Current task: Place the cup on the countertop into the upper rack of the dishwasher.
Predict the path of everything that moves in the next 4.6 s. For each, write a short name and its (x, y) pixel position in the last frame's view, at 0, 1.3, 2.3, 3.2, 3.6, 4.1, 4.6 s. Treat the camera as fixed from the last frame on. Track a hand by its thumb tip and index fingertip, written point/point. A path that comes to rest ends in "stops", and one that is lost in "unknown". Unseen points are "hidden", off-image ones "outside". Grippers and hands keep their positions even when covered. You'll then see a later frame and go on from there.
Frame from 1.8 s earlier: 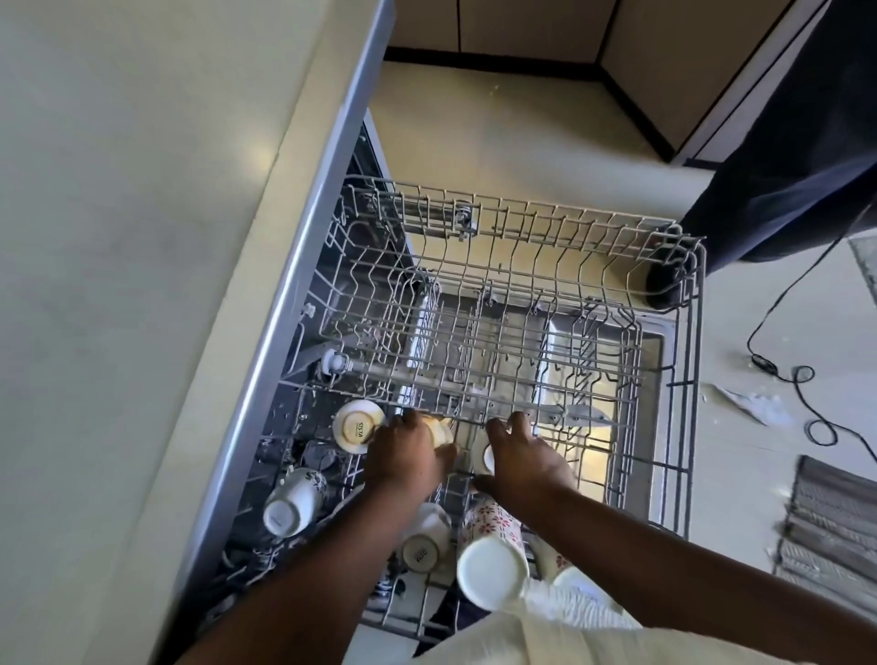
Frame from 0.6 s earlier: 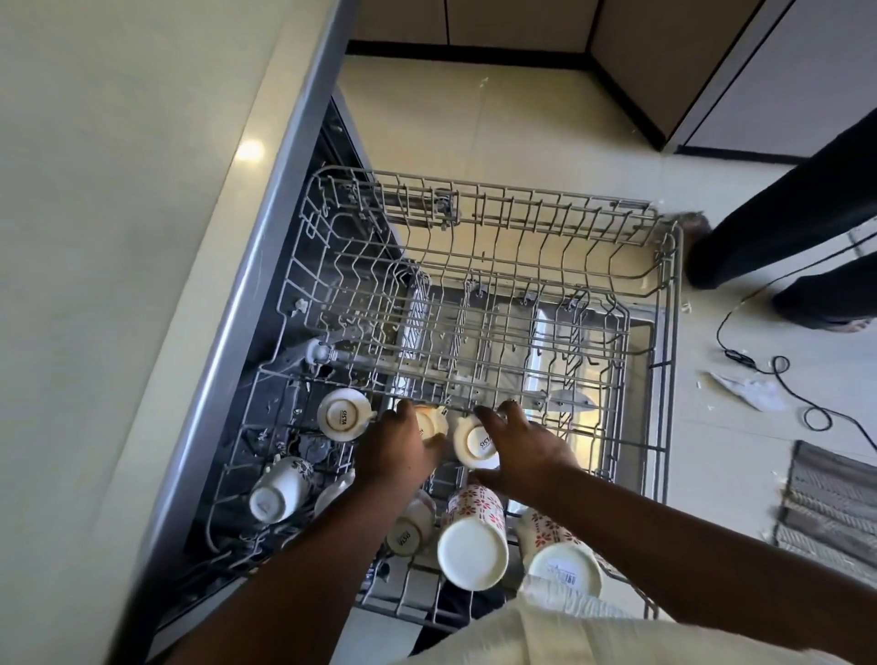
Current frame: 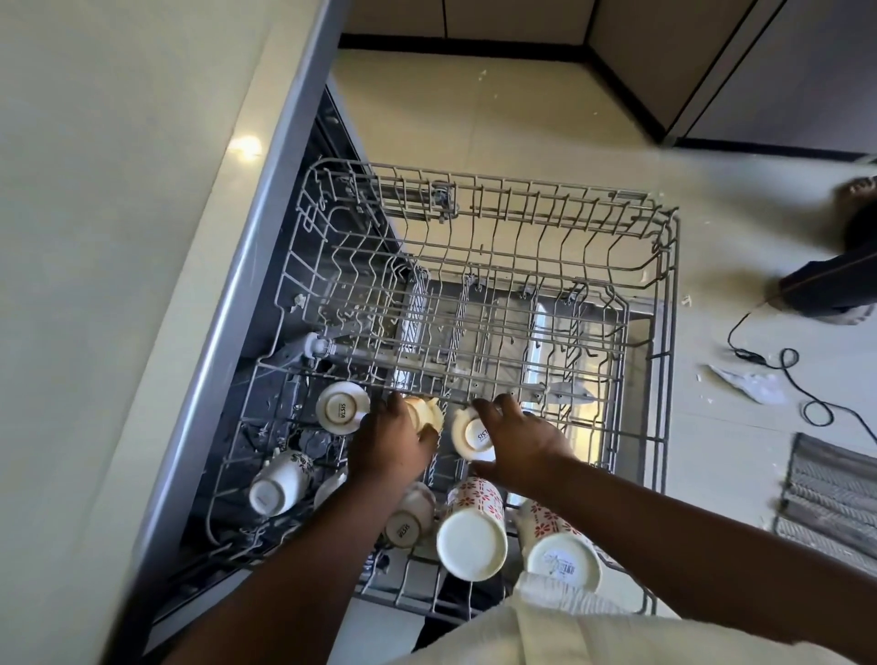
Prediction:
left hand: (432, 421)/(392, 389) (446, 441)/(406, 396) (453, 462)/(402, 407) outside unknown
right hand: (470, 464)/(473, 395) (468, 465)/(475, 393) (484, 481)/(494, 389) outside outside outside outside

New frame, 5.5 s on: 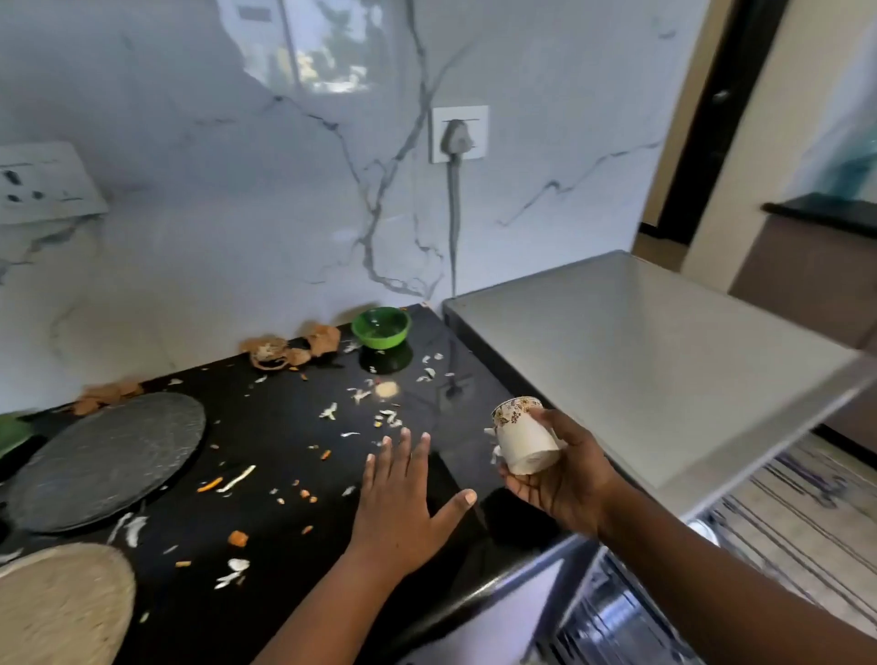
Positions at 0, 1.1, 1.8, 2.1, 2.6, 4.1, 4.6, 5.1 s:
white cup with patterned rim: (525, 435) outside outside outside outside outside stops
left hand: (470, 491)/(421, 422) outside/(854, 599) outside/(837, 601) outside/(832, 596) (866, 656)/(834, 596) outside/(838, 526) (678, 508)/(612, 428) (416, 415)/(371, 361)
right hand: (525, 416)/(497, 431) outside outside outside outside (873, 616)/(860, 535) (659, 512)/(649, 431) (431, 430)/(438, 361)

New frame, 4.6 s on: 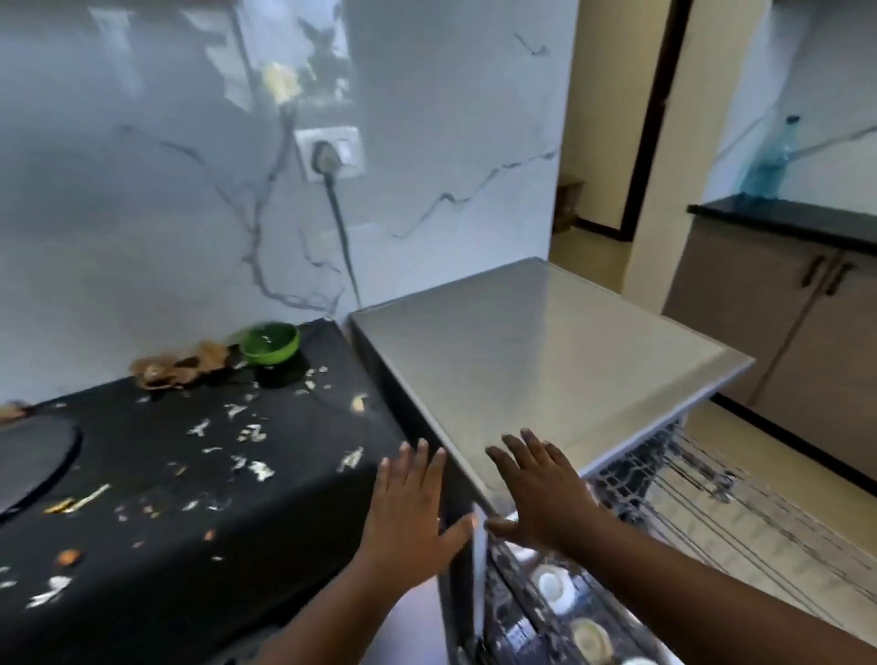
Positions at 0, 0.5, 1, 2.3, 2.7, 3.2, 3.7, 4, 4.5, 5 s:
small green bowl: (270, 343) (270, 343) (270, 343) (461, 386) (720, 507) (855, 664) (766, 604) (750, 599) (760, 611) (760, 611)
left hand: (474, 514)/(440, 438) (245, 431)/(220, 380) (249, 383)/(214, 352) (389, 379)/(403, 353) (694, 482)/(669, 471) (715, 600)/(680, 546) (729, 606)/(712, 556) (722, 603)/(710, 557) (717, 632)/(696, 572) outside
right hand: (480, 519)/(488, 439) (275, 445)/(296, 377) (268, 362)/(290, 332) (487, 367)/(443, 369) (769, 479)/(687, 489) (838, 585)/(845, 643) (736, 568)/(786, 583) (727, 576)/(771, 584) (796, 651)/(826, 657) outside

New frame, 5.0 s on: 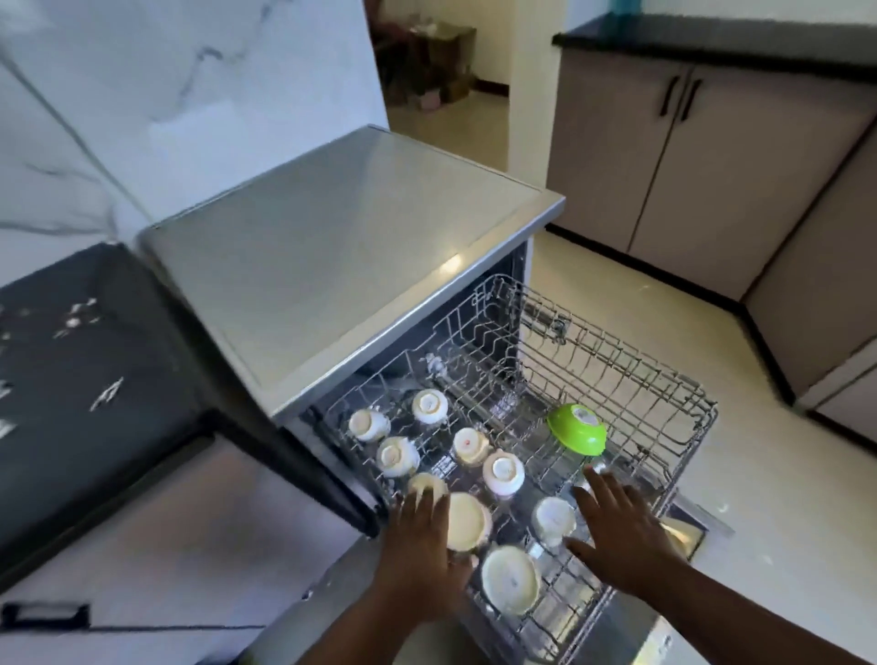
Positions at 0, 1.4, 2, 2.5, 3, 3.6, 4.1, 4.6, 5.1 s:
upper dishwasher wire rack: (521, 439) (521, 439) (521, 439) (521, 439) (506, 408) (439, 345) (414, 321) (419, 332) (419, 332)
left hand: (467, 575)/(438, 530) outside (514, 642)/(576, 630) (526, 611)/(569, 610) (488, 580)/(518, 568) (393, 470)/(418, 439) (364, 409)/(385, 393) (461, 442)/(429, 446) (660, 569)/(568, 530)
right hand: (564, 519)/(590, 521) outside/(856, 539) (717, 472)/(712, 504) (648, 434)/(643, 465) (619, 404)/(620, 447) (528, 319)/(502, 359) (491, 309)/(467, 340) (511, 388)/(504, 367) (685, 558)/(639, 471)

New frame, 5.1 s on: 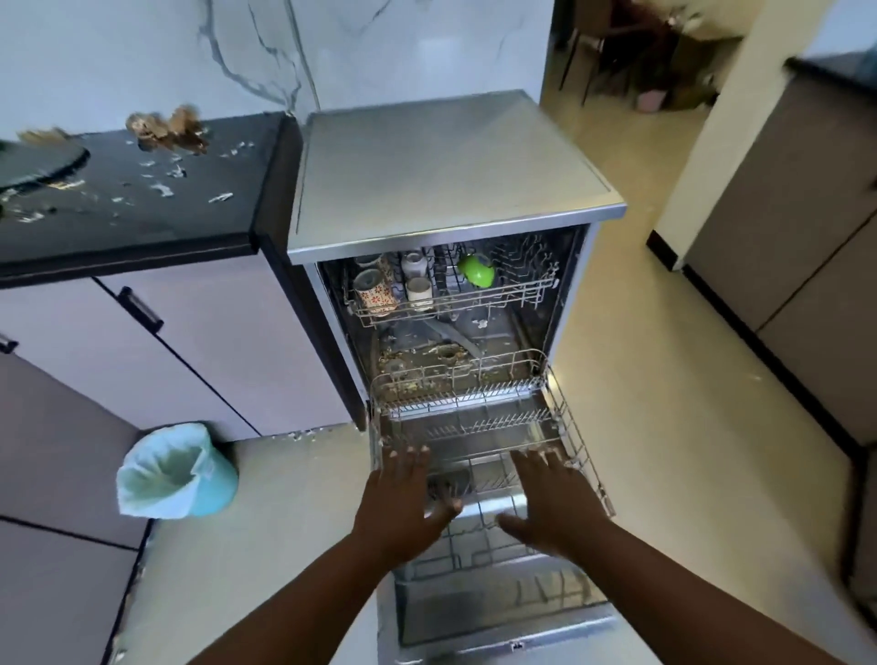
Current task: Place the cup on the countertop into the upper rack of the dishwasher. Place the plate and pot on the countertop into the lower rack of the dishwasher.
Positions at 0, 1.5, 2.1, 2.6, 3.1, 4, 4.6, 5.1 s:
gray speckled plate: hidden outside outside outside outside outside outside (125, 164)
tan speckled plate: hidden outside outside outside outside outside (0, 174) (200, 189)
left hand: (463, 498)/(427, 441) outside outside outside outside outside outside (45, 170)/(54, 165)
right hand: (494, 513)/(514, 442) outside outside outside outside/(1, 213) outside (23, 179)/(43, 182) (228, 207)/(234, 206)

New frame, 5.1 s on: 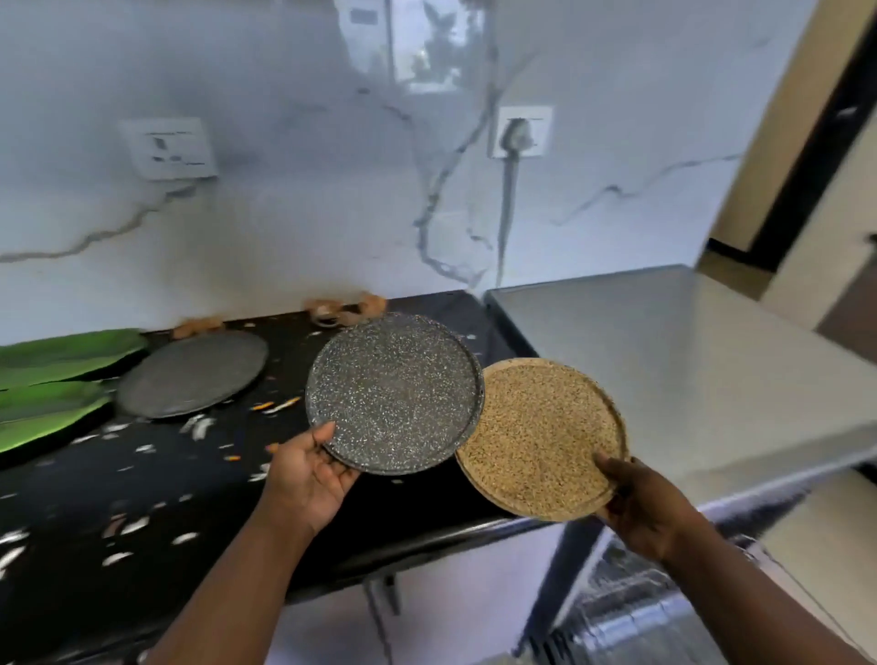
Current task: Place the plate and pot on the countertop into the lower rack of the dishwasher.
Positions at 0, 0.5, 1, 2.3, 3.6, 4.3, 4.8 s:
gray speckled plate: (395, 394) (832, 468) outside (828, 635) (806, 574) (791, 588) (821, 581)
tan speckled plate: (543, 439) outside outside (824, 575) hidden (830, 571) (830, 571)
left hand: (338, 429)/(353, 422) (774, 454)/(784, 454) (870, 571)/outside (794, 612)/(800, 608) (762, 611)/(735, 569) (754, 635)/(736, 597) (771, 655)/(746, 604)
right hand: (589, 464)/(579, 456) outside outside (865, 606)/(862, 589) (829, 592)/(829, 580) (817, 618)/(837, 605) outside/(834, 639)

